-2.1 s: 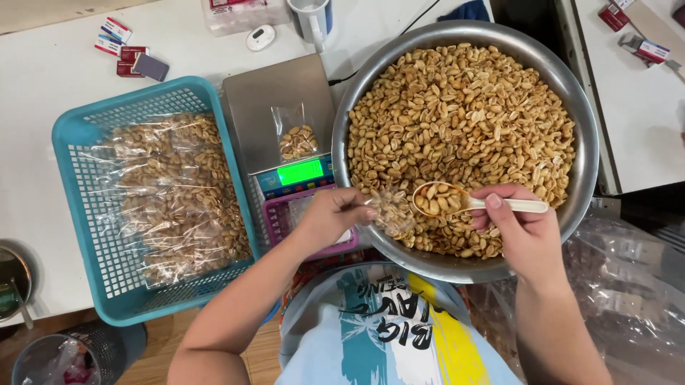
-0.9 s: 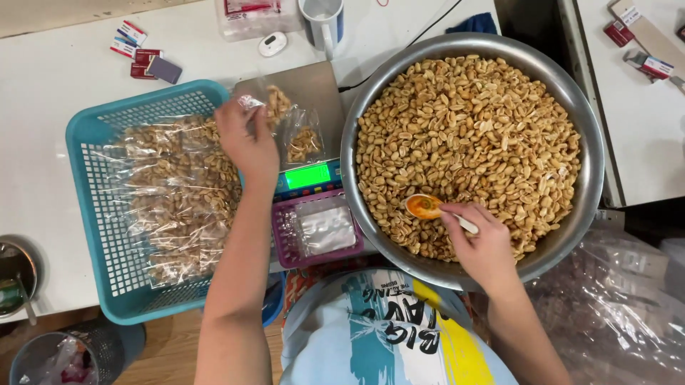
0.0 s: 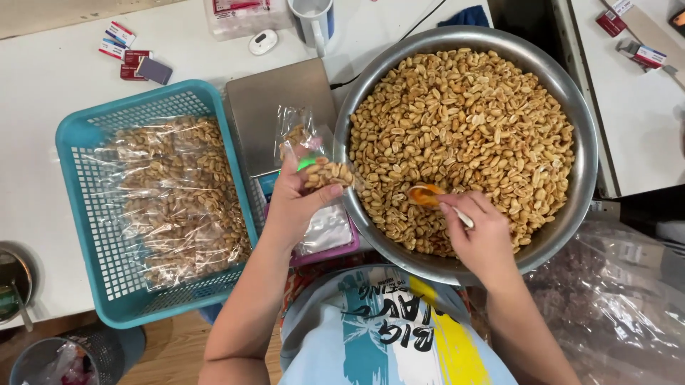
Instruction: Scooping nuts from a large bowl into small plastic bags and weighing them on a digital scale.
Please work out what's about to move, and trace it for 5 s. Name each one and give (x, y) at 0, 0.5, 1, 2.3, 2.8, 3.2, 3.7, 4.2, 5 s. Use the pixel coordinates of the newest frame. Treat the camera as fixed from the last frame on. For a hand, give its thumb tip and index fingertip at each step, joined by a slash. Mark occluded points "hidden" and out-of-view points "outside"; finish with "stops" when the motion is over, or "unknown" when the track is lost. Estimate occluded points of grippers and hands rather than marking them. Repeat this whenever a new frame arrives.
white plastic spoon: (437, 200) (421, 202) (451, 198) (440, 200) (445, 218) (442, 199) (446, 205) (450, 202) (475, 185)
small clear peanut bag: (324, 171) (310, 175) (401, 215) (207, 201) hidden hidden hidden hidden hidden
small clear peanut bag: hidden hidden hidden hidden hidden hidden (308, 213) (339, 208) (414, 201)
left hand: (339, 188)/(315, 142) (324, 190)/(305, 155) (400, 236)/(400, 195) (224, 203)/(204, 178) (326, 230)/(318, 207) (305, 213)/(315, 215) (310, 214)/(314, 223) (351, 228)/(343, 225) (415, 209)/(421, 195)
right hand: (444, 205)/(437, 203) (432, 202)/(425, 202) (460, 213)/(453, 214) (452, 211)/(452, 197) (451, 215)/(449, 216) (450, 189)/(442, 188) (449, 196)/(442, 198) (467, 191)/(458, 192) (490, 203)/(482, 205)

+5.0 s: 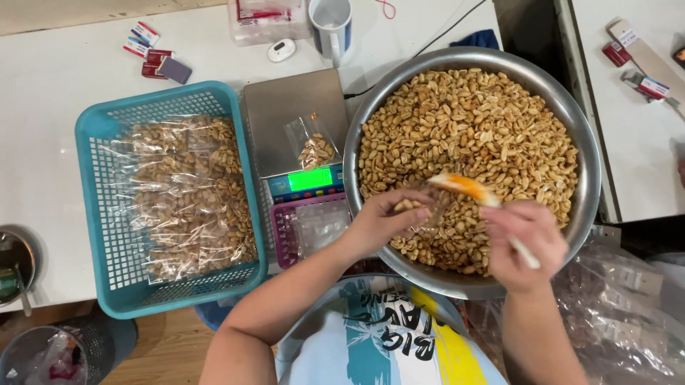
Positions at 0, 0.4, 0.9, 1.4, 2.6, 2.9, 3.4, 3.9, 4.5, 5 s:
white plastic spoon: (484, 198) (472, 208) (428, 206) (433, 202) (451, 219) (453, 210) (437, 202) (454, 217) (450, 214) (447, 217)
small clear peanut bag: (422, 211) (313, 137) (280, 104) (302, 153) (314, 121) (160, 171) (159, 242) (163, 237) stops
left hand: (423, 217)/(430, 205) (308, 132)/(309, 137) (267, 109)/(274, 104) (319, 174)/(292, 132) (301, 119)/(300, 106) (145, 197)/(152, 186) (144, 246)/(139, 238) (320, 225)/(321, 213) (311, 220)/(316, 225) (307, 222)/(314, 221)
right hand: (497, 216)/(490, 217) (479, 213)/(473, 207) (431, 210)/(430, 203) (445, 203)/(439, 199) (457, 227)/(450, 223) (466, 222)/(462, 212) (447, 216)/(448, 199) (457, 212)/(459, 214) (456, 207)/(448, 207) (462, 214)/(450, 213)

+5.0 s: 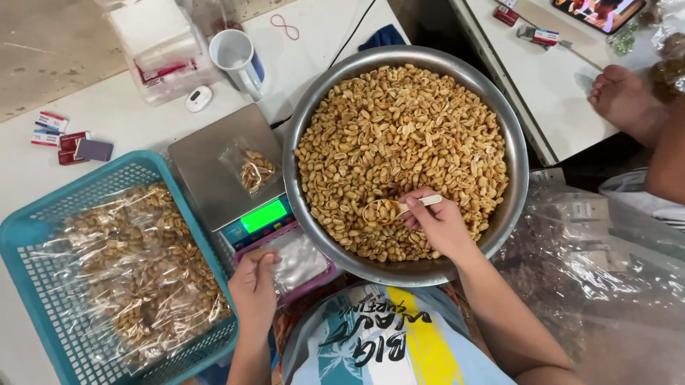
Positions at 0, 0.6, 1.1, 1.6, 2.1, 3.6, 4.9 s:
white plastic spoon: (398, 209) (399, 205) (393, 196) (416, 176) (413, 190) (405, 218) (400, 208)
small clear peanut bag: (285, 257) (291, 254) (347, 228) (369, 212) (247, 160) (130, 354) (130, 354)
left hand: (267, 257)/(274, 253) (297, 250)/(299, 253) (344, 223)/(339, 222) (370, 212)/(377, 198) (228, 147)/(238, 149) (198, 282)/(197, 278) (309, 239)/(309, 245)
right hand: (410, 202)/(400, 203) (412, 194)/(404, 194) (408, 186)/(399, 187) (434, 192)/(425, 196) (427, 200)/(422, 191) (409, 210)/(415, 224) (411, 197)/(404, 198)

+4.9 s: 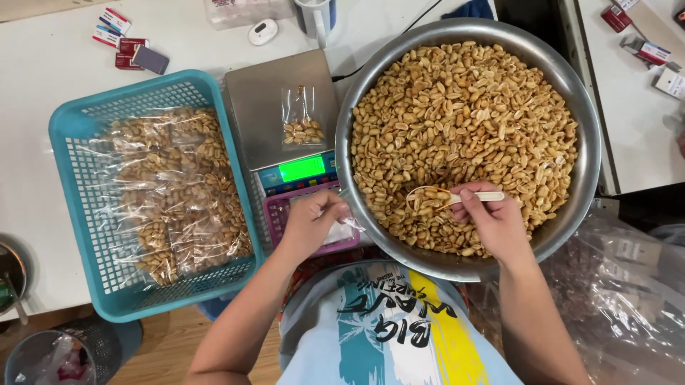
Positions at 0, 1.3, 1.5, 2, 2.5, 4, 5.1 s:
white plastic spoon: (448, 199) (469, 191) (438, 203) (438, 200) (476, 185) (452, 197) (442, 194)
small clear peanut bag: (345, 221) (307, 116) (294, 109) (264, 99) (424, 198) (159, 270) (169, 264)
left hand: (348, 206)/(347, 212) (298, 105)/(301, 105) (288, 102)/(280, 94) (240, 94)/(230, 89) (418, 221)/(415, 155) (188, 268)/(148, 276) (292, 197)/(301, 211)
right hand: (465, 190)/(456, 190) (479, 195)/(472, 188) (444, 207)/(442, 200) (452, 196)/(446, 193) (488, 202)/(479, 201) (461, 199)/(464, 195) (460, 186)/(450, 186)

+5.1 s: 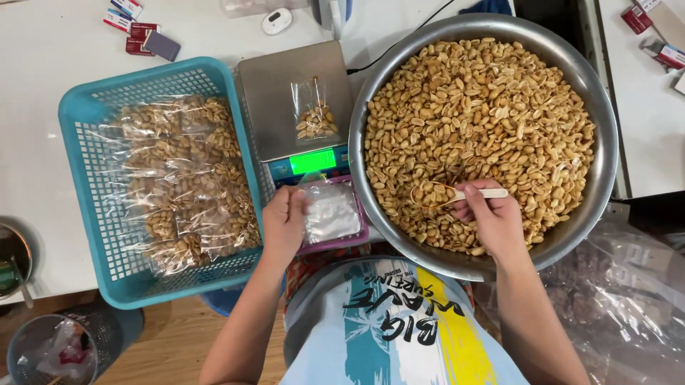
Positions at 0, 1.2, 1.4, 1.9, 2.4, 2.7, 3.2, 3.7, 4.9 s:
white plastic spoon: (452, 195) (491, 182) (491, 184) (505, 179) (443, 199) (435, 204) (430, 217) (500, 185) (449, 199)
small clear peanut bag: (315, 195) (415, 194) (412, 197) (415, 194) (309, 104) (302, 91) (302, 105) (409, 197) (267, 94)
left hand: (299, 192)/(308, 206) (403, 193)/(393, 190) (401, 198)/(389, 197) (421, 181)/(429, 187) (288, 91)/(292, 98) (301, 88)/(293, 76) (278, 94)/(275, 88) (412, 218)/(418, 178) (240, 88)/(250, 85)
right hand: (471, 187)/(461, 186) (510, 179)/(501, 175) (512, 180)/(502, 177) (495, 207)/(488, 197) (450, 202)/(446, 196) (441, 208)/(437, 203) (437, 218)/(430, 211) (518, 201)/(517, 187) (456, 194)/(450, 195)

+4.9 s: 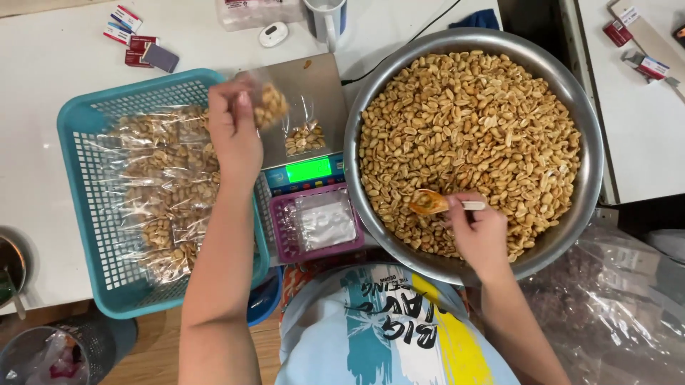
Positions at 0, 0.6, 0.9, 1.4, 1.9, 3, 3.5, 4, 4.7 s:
white plastic spoon: (443, 203) (478, 191) (488, 186) (464, 197) (457, 184) (460, 230) (440, 190) (444, 200) (440, 195)
small clear peanut bag: (264, 102) (416, 207) (408, 211) (298, 114) (128, 191) (173, 227) stops
left hand: (239, 96)/(248, 93) (410, 225)/(412, 168) (406, 203)/(419, 188) (274, 99)/(276, 90) (99, 187)/(88, 178) (334, 227)/(326, 203) (328, 220)/(320, 196) (324, 214)/(314, 198) (324, 209)/(320, 200)
right hand: (450, 199)/(445, 200) (492, 210)/(484, 208) (495, 207)/(494, 202) (474, 210)/(471, 205) (470, 191)/(468, 186) (456, 223)/(463, 230) (445, 181)/(437, 179) (450, 192)/(441, 193) (445, 187)/(437, 186)

